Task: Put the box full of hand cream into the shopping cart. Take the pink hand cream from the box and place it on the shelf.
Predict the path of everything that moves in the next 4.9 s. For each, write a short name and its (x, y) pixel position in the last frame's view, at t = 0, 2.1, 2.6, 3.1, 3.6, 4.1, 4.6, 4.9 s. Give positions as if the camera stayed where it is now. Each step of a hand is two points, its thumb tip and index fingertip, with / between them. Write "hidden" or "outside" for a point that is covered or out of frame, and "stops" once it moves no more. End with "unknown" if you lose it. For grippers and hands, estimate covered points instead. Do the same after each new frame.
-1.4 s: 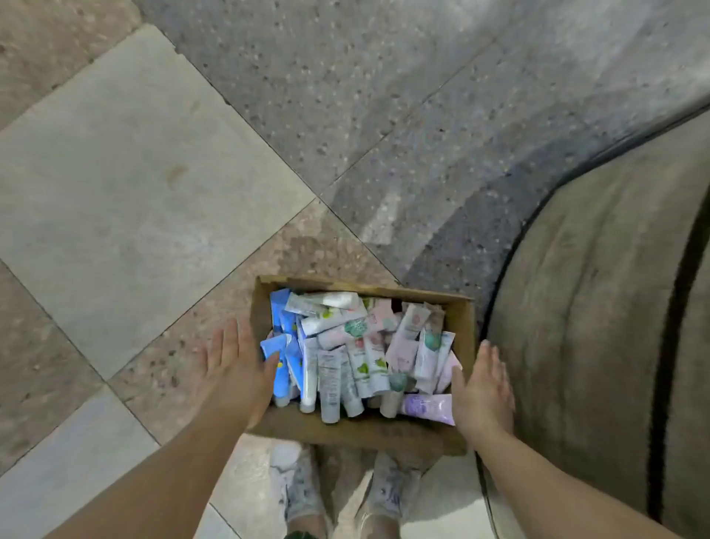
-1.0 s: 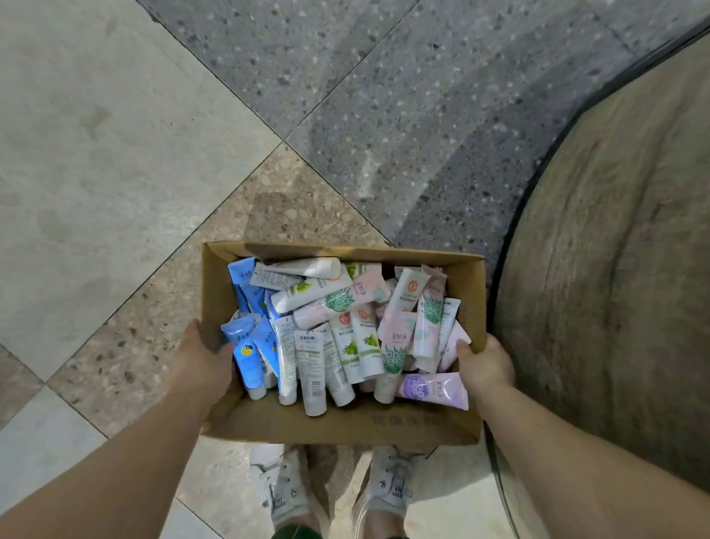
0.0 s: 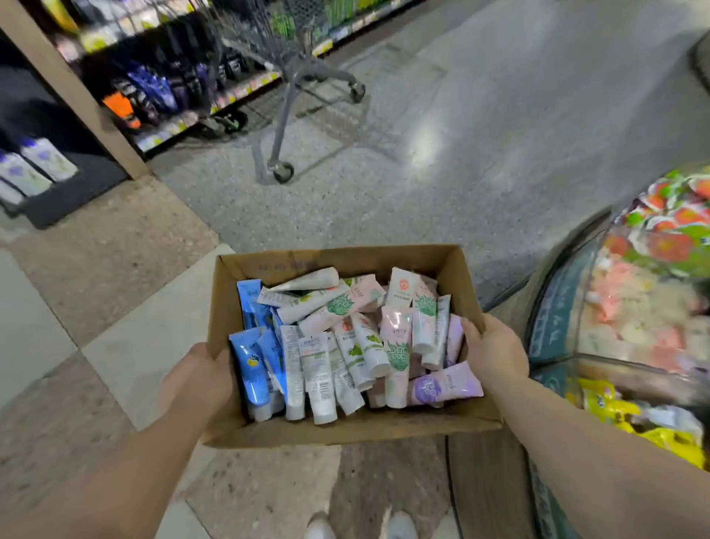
cardboard box of hand cream: (349, 345) outside outside (297, 5) stops
pink hand cream tube: (424, 315) (424, 315) (424, 315) (424, 315) (424, 315) outside outside outside
pink hand cream tube: (396, 352) (396, 352) (396, 352) (396, 352) (396, 352) (396, 352) (312, 7) (313, 5)
left hand: (224, 344)/(215, 363) outside unknown

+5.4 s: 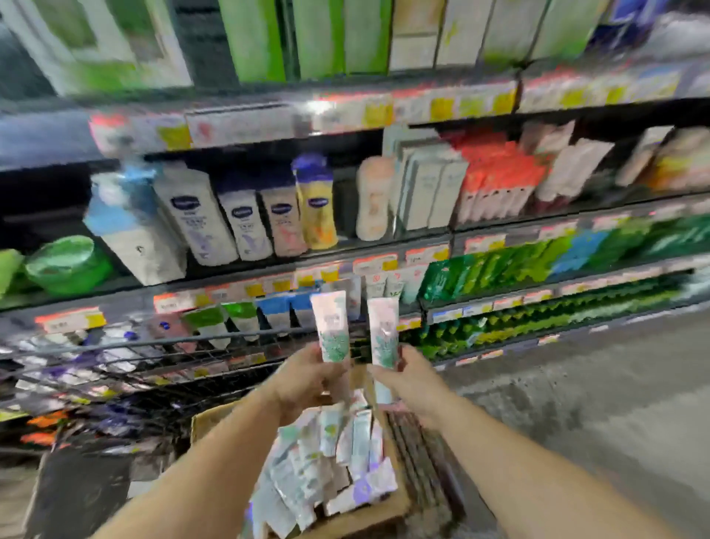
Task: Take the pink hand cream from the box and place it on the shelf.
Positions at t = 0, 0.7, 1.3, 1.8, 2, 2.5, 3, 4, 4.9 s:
pink hand cream tube: (332, 333) outside outside outside outside outside outside outside outside
pink hand cream tube: (384, 342) outside outside outside outside outside outside outside outside
left hand: (354, 368)/(351, 363) outside outside outside outside outside outside outside outside
right hand: (366, 367)/(380, 353) outside outside outside outside outside outside outside outside

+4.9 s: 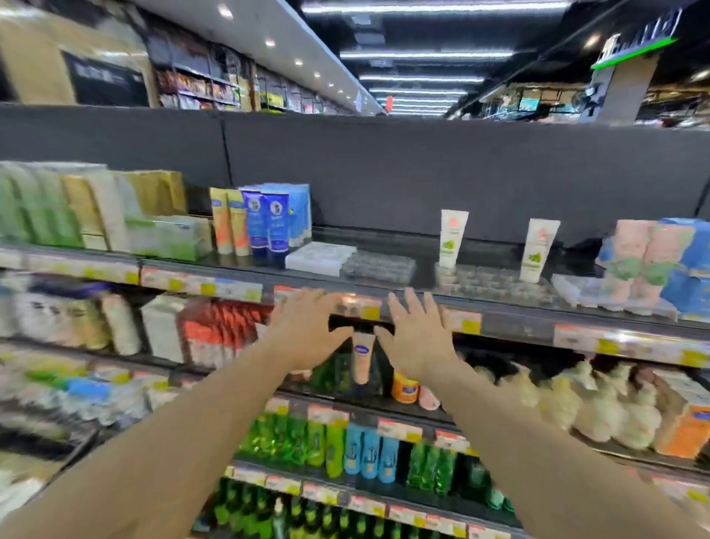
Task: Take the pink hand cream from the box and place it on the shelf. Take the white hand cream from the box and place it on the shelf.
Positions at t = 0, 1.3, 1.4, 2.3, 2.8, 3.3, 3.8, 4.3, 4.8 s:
pink hand cream tube: hidden hidden hidden (11, 490) (7, 482) (64, 475) (43, 432) (102, 367) (306, 379)
white hand cream tube: hidden (27, 499) (27, 499) (27, 499) (27, 499) (36, 496) outside (61, 359) (259, 361)
left hand: (354, 323)/(341, 299) outside outside outside outside (25, 513)/(19, 507) outside (52, 378)/(70, 367) (249, 396)/(268, 373)
right hand: (378, 320)/(392, 290) outside outside (13, 502)/(41, 488) outside/(7, 495) (27, 485)/(45, 488) (8, 448)/(19, 443) (65, 385)/(86, 381) (270, 407)/(293, 388)

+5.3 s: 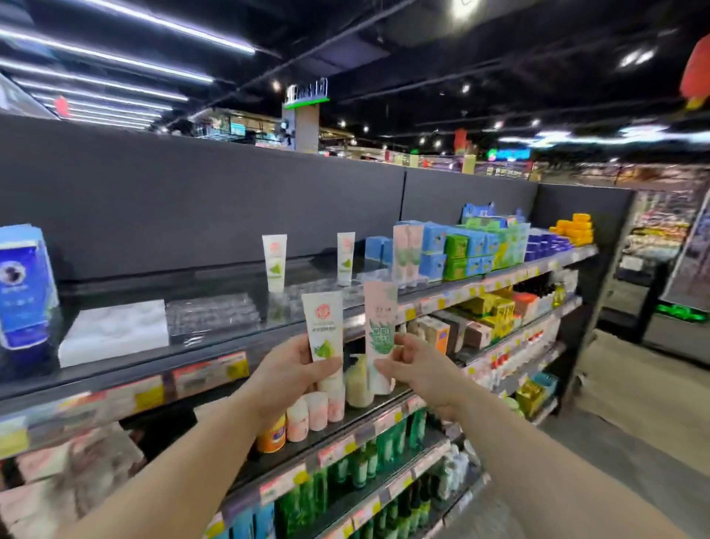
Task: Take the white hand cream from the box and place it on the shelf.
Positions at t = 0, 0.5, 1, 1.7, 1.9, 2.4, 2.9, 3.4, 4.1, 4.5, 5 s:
pink hand cream tube: (380, 333) (387, 271) (397, 254) (388, 257) stops
white hand cream tube: (324, 337) (364, 271) (355, 264) (354, 261) (358, 260) (368, 257) (345, 242) (322, 249) (329, 254) (326, 258) (333, 261)
left hand: (339, 359)/(341, 346) (375, 285)/(374, 275) (368, 273)/(360, 264) (364, 270)/(357, 260) (369, 268)/(362, 259) (377, 266)/(373, 257) (347, 251)/(345, 250) (307, 275)/(294, 268) (334, 265)/(327, 258) (331, 269)/(320, 263) (335, 274)/(325, 267)
right hand: (375, 362)/(374, 345) (379, 294)/(382, 286) (388, 267)/(397, 261) (381, 273)/(398, 265) (383, 273)/(399, 267) (401, 268)/(404, 267) (340, 272)/(337, 258) (313, 275)/(319, 265) (346, 286)/(341, 288) (348, 288)/(341, 286) (348, 289)/(345, 294)

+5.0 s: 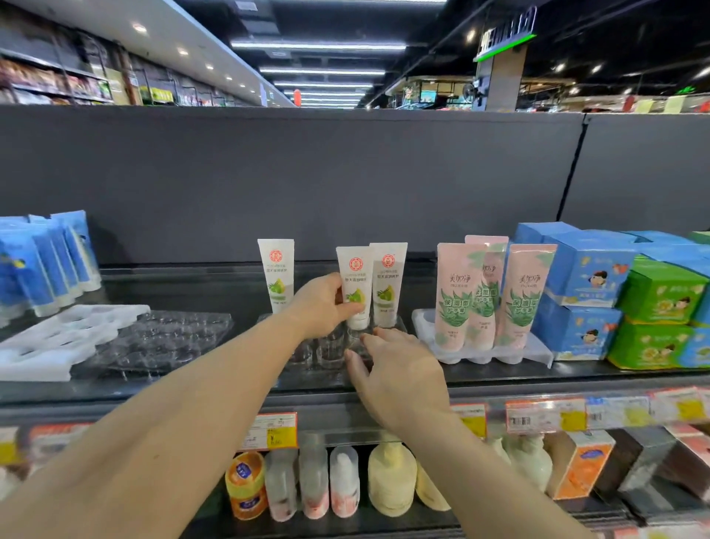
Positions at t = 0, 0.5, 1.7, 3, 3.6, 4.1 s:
left hand: (362, 306)/(357, 290) (268, 324)/(265, 299) outside outside outside outside
right hand: (349, 346)/(361, 345) (318, 349)/(339, 338) outside outside outside outside

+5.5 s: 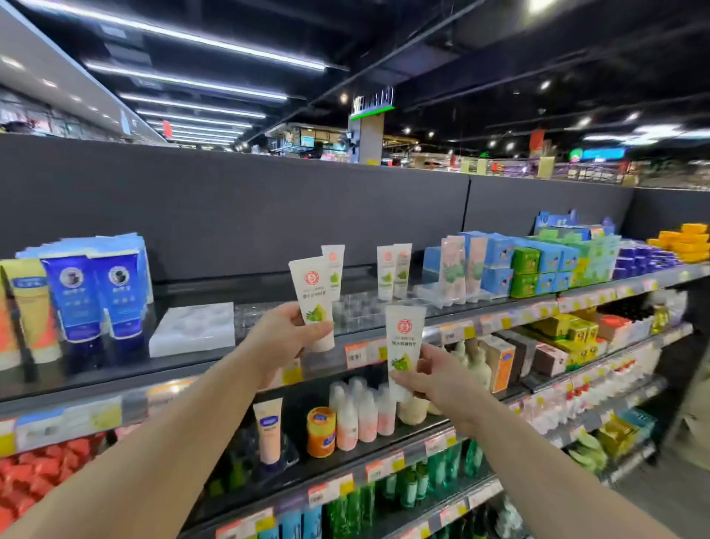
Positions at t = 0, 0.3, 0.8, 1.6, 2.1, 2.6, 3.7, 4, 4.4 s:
white hand cream tube: (403, 350) (419, 296) (405, 276) (405, 279) (389, 267) (345, 271) (346, 277) (346, 277) hidden
white hand cream tube: (314, 303) (348, 263) (364, 271) (365, 276) (366, 273) (366, 273) (366, 273) (366, 273) hidden
left hand: (331, 320)/(326, 308) (360, 281)/(354, 277) (374, 284)/(366, 275) (376, 290)/(366, 279) (379, 264)/(376, 265) (353, 278)/(349, 271) (341, 285)/(325, 276) (252, 324)/(237, 319) outside
right hand: (389, 375)/(390, 357) (411, 311)/(410, 302) (400, 288)/(398, 278) (401, 292)/(396, 278) (386, 278)/(381, 268) (370, 305)/(369, 312) (360, 290)/(351, 291) (274, 314)/(266, 319) outside

